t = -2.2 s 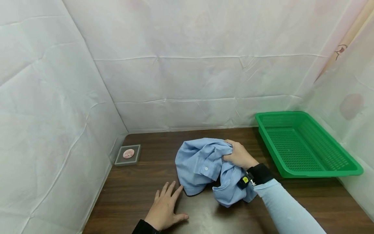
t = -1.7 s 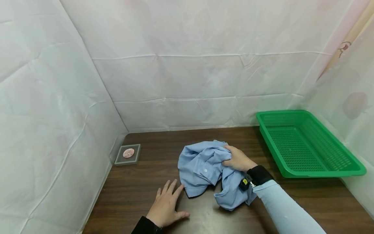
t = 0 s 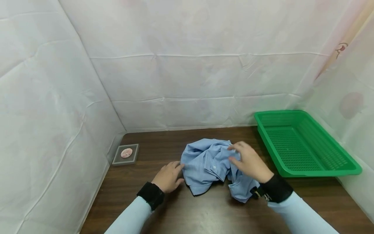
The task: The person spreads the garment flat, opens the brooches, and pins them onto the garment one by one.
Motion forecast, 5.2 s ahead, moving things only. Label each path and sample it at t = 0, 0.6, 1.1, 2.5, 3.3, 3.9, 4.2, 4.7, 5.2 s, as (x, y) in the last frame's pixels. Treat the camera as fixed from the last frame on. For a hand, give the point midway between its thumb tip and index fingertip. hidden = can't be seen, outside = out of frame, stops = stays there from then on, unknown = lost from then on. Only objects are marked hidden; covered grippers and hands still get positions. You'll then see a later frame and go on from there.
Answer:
light blue button-up shirt: (215, 164) (218, 164) (220, 164) (215, 174) (207, 174) stops
left hand: (183, 174) (181, 163) (185, 172) (174, 169) (166, 166) (176, 167) (179, 166) (175, 171) (177, 181)
right hand: (227, 156) (218, 190) (216, 180) (235, 171) (226, 165) (220, 163) (221, 163) (232, 179) (233, 190)

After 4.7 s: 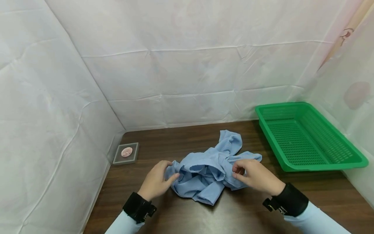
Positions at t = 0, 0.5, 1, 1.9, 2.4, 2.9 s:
light blue button-up shirt: (209, 171) (209, 171) (209, 171) (209, 170) (205, 169) (200, 167)
left hand: (174, 169) (177, 179) (176, 180) (165, 173) (149, 157) (139, 144)
right hand: (233, 176) (234, 187) (235, 184) (238, 181) (244, 170) (250, 160)

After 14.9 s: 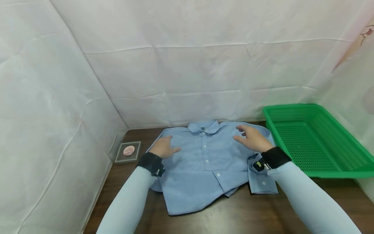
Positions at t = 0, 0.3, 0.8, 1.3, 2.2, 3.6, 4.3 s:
light blue button-up shirt: (207, 162) (207, 162) (207, 162) (207, 162) (207, 162) (207, 163) (206, 175)
left hand: (174, 143) (167, 158) (164, 190) (172, 203) (165, 201) (156, 169) (155, 179)
right hand: (235, 134) (239, 161) (247, 178) (243, 183) (259, 173) (262, 162) (251, 193)

